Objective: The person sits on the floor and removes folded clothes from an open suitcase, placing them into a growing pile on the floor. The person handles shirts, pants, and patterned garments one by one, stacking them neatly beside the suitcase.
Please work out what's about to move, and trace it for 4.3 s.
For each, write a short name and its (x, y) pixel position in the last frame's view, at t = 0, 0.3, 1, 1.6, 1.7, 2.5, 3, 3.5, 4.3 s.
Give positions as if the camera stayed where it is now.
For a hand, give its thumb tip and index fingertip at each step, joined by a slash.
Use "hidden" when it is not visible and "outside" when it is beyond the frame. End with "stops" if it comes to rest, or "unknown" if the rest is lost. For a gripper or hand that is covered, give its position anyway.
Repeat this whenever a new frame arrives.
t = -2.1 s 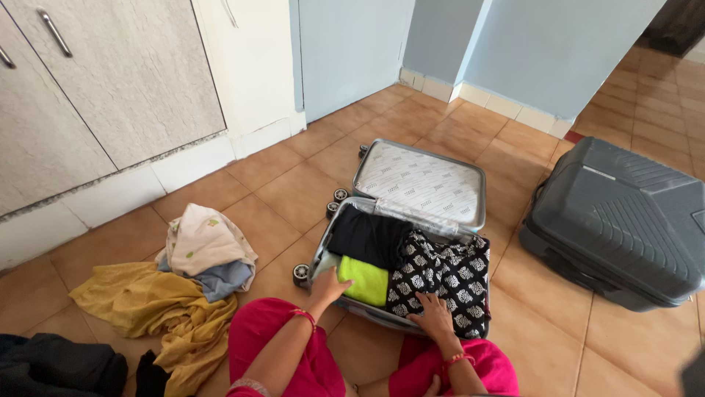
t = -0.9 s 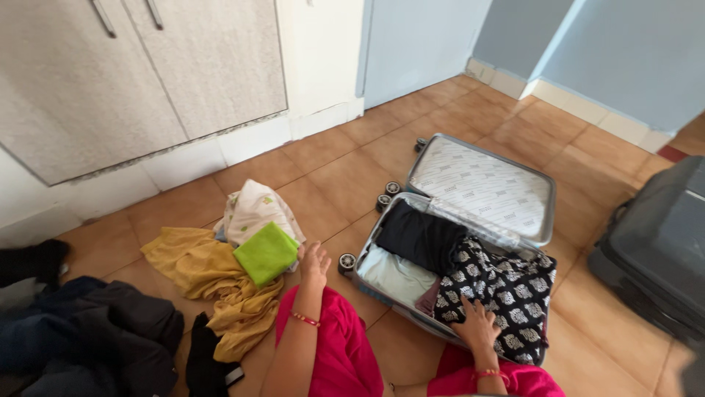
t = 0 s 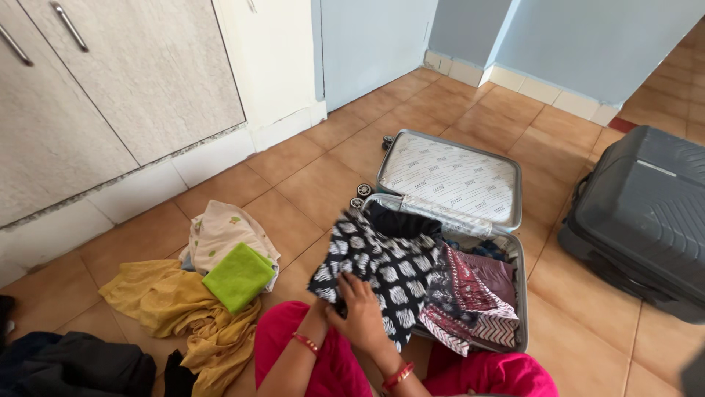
black garment with white motifs: (377, 273) (334, 264) (314, 272) (245, 254) (253, 262) (248, 233) stops
maroon zigzag patterned garment: (463, 300) (463, 300) (422, 283) (408, 282) (408, 281) (284, 262) (222, 273) stops
plain black folded garment: (402, 223) (402, 223) (402, 223) (402, 223) (402, 223) (402, 223) (402, 223) (383, 225) (274, 183)
left hand: (320, 278)/(351, 283) (293, 252)/(329, 246) (266, 254)/(280, 246) (255, 264)/(258, 263) (266, 261)/(268, 260) (263, 263)/(271, 259) (261, 274)/(280, 267) (303, 251)/(314, 250) (281, 255)/(300, 250)
right hand: (330, 308)/(342, 275) (336, 323)/(341, 293) (392, 305)/(405, 280) (421, 283)/(452, 267) (422, 283)/(440, 272) (325, 302)/(318, 273) (373, 283)/(372, 271) (373, 257)/(380, 227) (319, 227)/(311, 200)

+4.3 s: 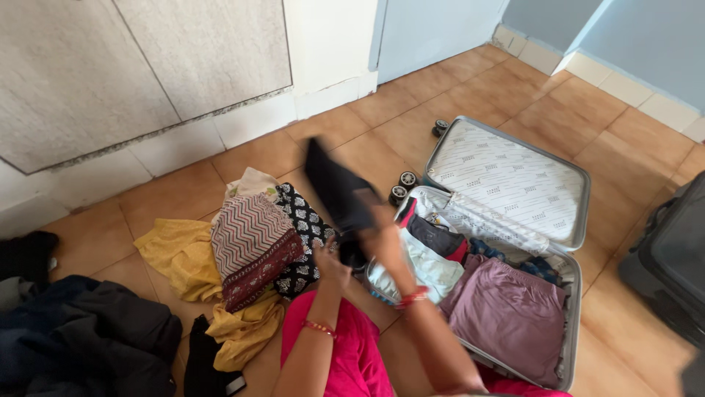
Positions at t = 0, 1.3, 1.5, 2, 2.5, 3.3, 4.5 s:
plain black folded garment: (344, 198) (243, 295) stops
pale mint and grey-red folded clothes: (423, 259) (418, 255) (423, 251) (318, 199) (254, 250) (254, 250) hidden
mauve pants with blue patterned cloth: (509, 315) (509, 315) (509, 315) (509, 315) (509, 315) (521, 314) (312, 275)
left hand: (315, 242)/(334, 238) (321, 246)/(339, 243) (324, 247)/(341, 244) (319, 244)/(339, 236) (325, 248)/(340, 244) (328, 251)/(342, 248) (335, 251)/(343, 245)
right hand: (366, 229)/(364, 198) (391, 287)/(389, 268) (404, 267)/(409, 255) (308, 241)/(308, 218) (420, 272)/(454, 260) (514, 311)/(520, 306) (392, 289)/(401, 265)

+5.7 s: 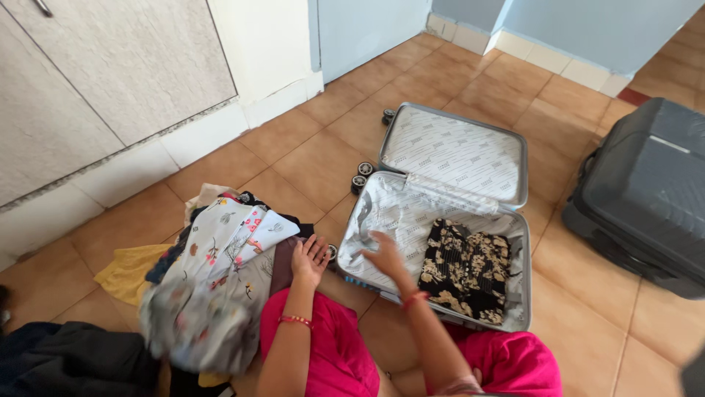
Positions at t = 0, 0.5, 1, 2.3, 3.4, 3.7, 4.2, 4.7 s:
black and beige floral top: (466, 271) (474, 268) (377, 216) (206, 248) stops
blue suitcase with grey lining: (445, 210) (445, 210) (445, 210) (406, 192) (403, 191) (396, 200) (404, 240) (409, 240)
left hand: (298, 242)/(314, 236) (298, 242)/(313, 237) (306, 239)/(317, 235) (335, 238)/(314, 239) (325, 235)/(297, 210) (360, 258)/(346, 233) (372, 273)/(362, 255) (373, 264)/(363, 248)
right hand: (358, 253)/(370, 233) (435, 278)/(445, 263) (354, 240)/(360, 235) (339, 268)/(350, 265) (455, 233)/(453, 232) (431, 262)/(432, 260) (417, 322)/(419, 320) (431, 247)/(433, 241)

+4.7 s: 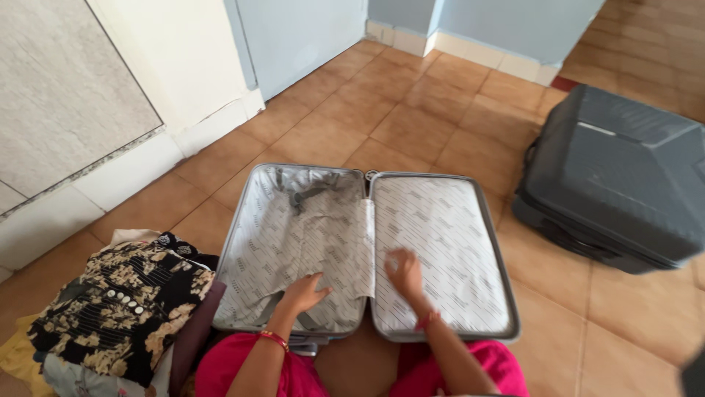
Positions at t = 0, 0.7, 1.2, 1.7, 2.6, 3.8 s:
left hand: (330, 289)/(320, 272) (331, 275)/(321, 257) (330, 277)/(319, 259) (329, 277)/(320, 260) (325, 282)/(315, 266) (315, 325)/(305, 305)
right hand: (388, 262)/(390, 256) (387, 174)/(393, 173) (389, 172)/(393, 172) (443, 170)/(448, 169) (490, 226)/(495, 233) (510, 347)/(514, 345)

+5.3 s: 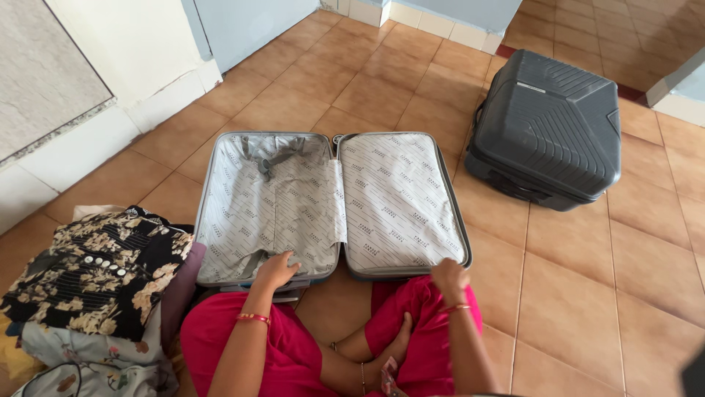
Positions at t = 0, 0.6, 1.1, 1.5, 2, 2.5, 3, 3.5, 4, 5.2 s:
dark green folded garment: hidden hidden hidden (419, 230) (419, 230) (419, 230) (422, 230) (424, 229) (378, 245) (515, 310)
left hand: (299, 264)/(290, 252) (297, 265)/(288, 252) (298, 262)/(290, 250) (305, 260)/(299, 245) (260, 234)/(263, 238) (273, 242)/(260, 230) (283, 250)/(278, 241) (288, 253)/(284, 245) (291, 258)/(289, 250) (293, 268)/(290, 259)
right hand: (436, 265)/(443, 270) (417, 247)/(426, 241) (458, 248)/(464, 248) (341, 225)/(340, 208) (354, 243)/(353, 235) (383, 261)/(399, 229) (394, 254)/(400, 231) (409, 246)/(413, 233) (406, 257)/(401, 249) (484, 305)/(492, 297)

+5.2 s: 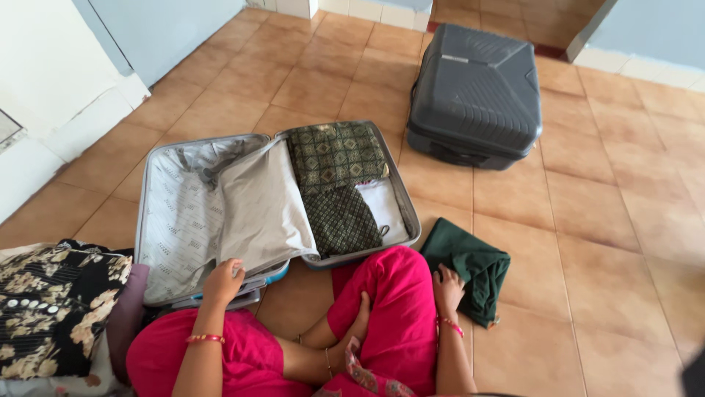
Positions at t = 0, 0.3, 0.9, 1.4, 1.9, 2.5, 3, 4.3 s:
green and gold patterned garment: (336, 154) (336, 154) (336, 154) (336, 154) (322, 144) (331, 168) (371, 227) (389, 286)
left hand: (242, 268)/(239, 261) (244, 266)/(240, 259) (246, 265)/(243, 257) (247, 261)/(244, 253) (250, 252)/(246, 244) (252, 251)/(250, 244) (317, 260)/(346, 260) (310, 243)/(315, 249)
right hand: (432, 267)/(439, 259) (451, 268)/(476, 261) (448, 252)/(464, 248) (357, 183)/(350, 184) (333, 156)/(330, 167) (352, 181)/(349, 180) (380, 242)/(379, 231) (444, 275)/(450, 255)

